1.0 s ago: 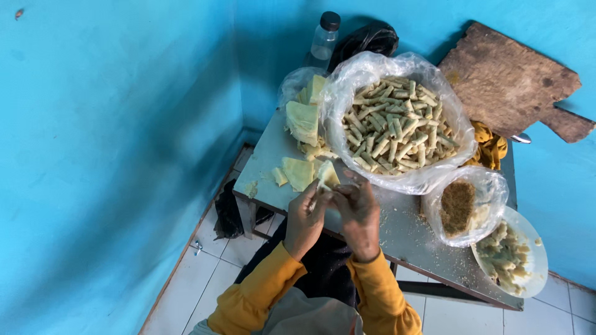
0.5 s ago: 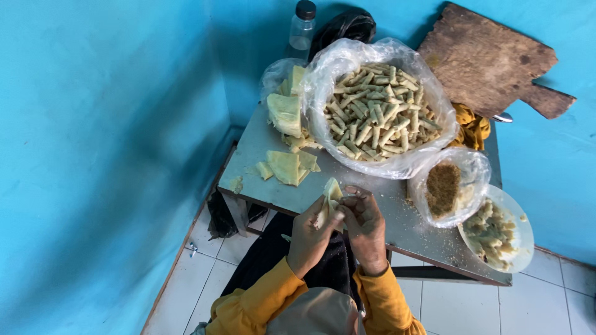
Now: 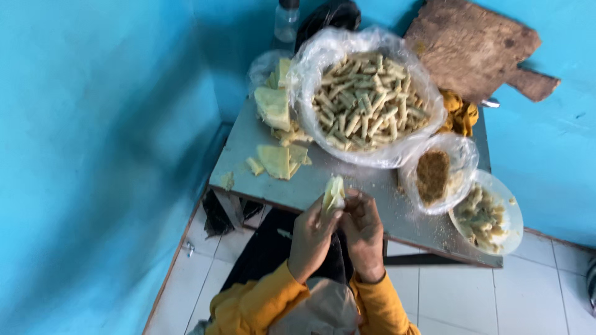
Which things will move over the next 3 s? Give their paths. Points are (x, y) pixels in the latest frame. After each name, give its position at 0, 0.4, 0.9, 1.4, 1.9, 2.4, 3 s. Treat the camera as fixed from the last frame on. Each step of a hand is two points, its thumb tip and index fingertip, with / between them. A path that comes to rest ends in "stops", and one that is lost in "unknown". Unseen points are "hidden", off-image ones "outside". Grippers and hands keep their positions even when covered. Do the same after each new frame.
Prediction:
small stack of pale yellow pastry wrappers: (333, 195) (337, 196) (291, 167) (259, 152) stops
single triangular pastry wrapper: hidden hidden (396, 207) (352, 207) stops
left hand: (333, 213)/(337, 200) (333, 212)/(338, 199) (286, 174)/(288, 176) (331, 224)/(332, 211) (336, 227)/(342, 207) stops
right hand: (342, 213)/(349, 192) (344, 212)/(355, 190) (404, 205)/(413, 193) (415, 240)/(416, 225) (517, 233)/(502, 209) (472, 214)/(468, 199) (472, 215)/(468, 199)

